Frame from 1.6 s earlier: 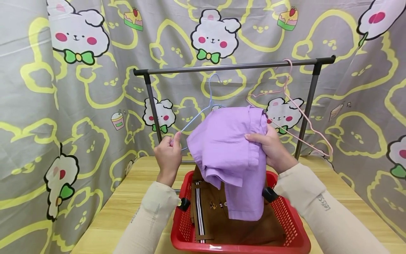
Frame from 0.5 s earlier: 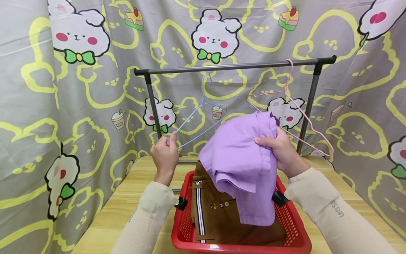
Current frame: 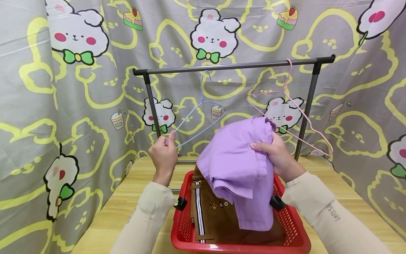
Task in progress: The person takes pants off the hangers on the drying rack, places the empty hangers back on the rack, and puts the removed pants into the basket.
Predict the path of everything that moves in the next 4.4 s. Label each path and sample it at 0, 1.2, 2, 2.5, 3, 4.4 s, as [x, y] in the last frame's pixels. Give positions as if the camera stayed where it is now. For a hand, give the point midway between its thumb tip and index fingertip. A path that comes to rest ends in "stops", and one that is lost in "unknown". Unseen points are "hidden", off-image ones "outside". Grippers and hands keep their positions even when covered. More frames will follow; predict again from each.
purple pants: [240, 164] [238, 176] [235, 183] [234, 186] [235, 187] [230, 194]
light blue hanger: [199, 115] [198, 113] [198, 112] [199, 112] [199, 111] [196, 107]
right hand: [253, 139] [250, 152] [248, 162] [248, 168] [248, 170] [243, 172]

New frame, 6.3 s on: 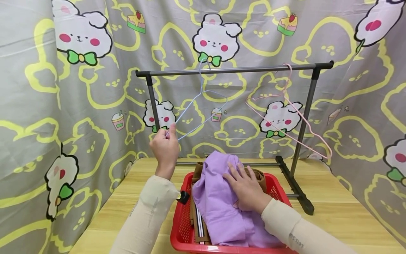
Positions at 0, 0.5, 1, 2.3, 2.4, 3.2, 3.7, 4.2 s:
purple pants: [226, 201] [225, 205] [224, 206] [223, 209] [224, 209] [224, 212] [225, 211] [224, 208]
right hand: [229, 192] [228, 197] [227, 200] [230, 208] [230, 207] [230, 208] [229, 208] [229, 205]

